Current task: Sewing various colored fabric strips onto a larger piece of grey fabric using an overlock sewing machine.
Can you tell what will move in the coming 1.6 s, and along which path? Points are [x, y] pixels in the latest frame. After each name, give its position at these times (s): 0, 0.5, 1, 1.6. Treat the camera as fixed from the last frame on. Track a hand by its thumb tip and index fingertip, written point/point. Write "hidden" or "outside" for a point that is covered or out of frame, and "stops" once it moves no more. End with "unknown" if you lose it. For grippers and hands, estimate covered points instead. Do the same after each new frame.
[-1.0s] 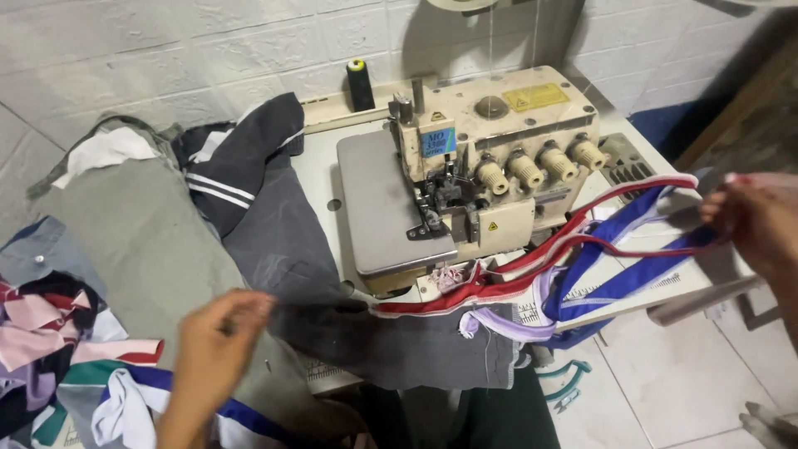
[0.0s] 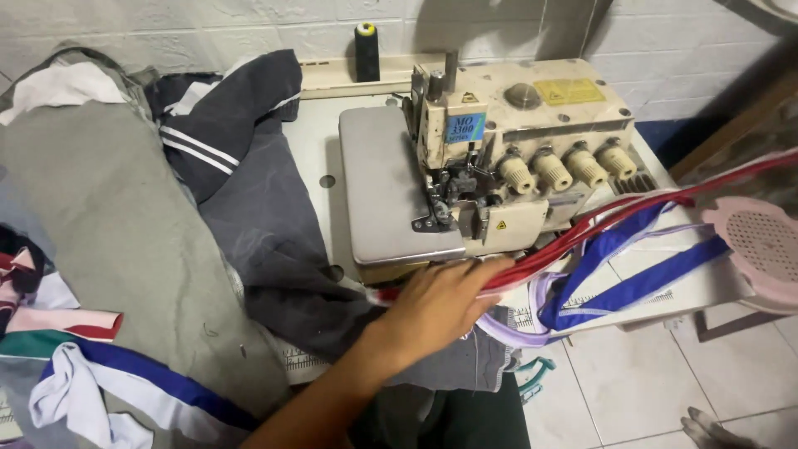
red fabric strip with white edging: [567, 244] [523, 269] [480, 294] [480, 294]
pink fabric strip with red end: [69, 323] [69, 323] [69, 323] [82, 301]
left hand: [488, 301]/[506, 266] [431, 341]/[443, 325] [99, 336]/[92, 325] [85, 304]/[95, 293]

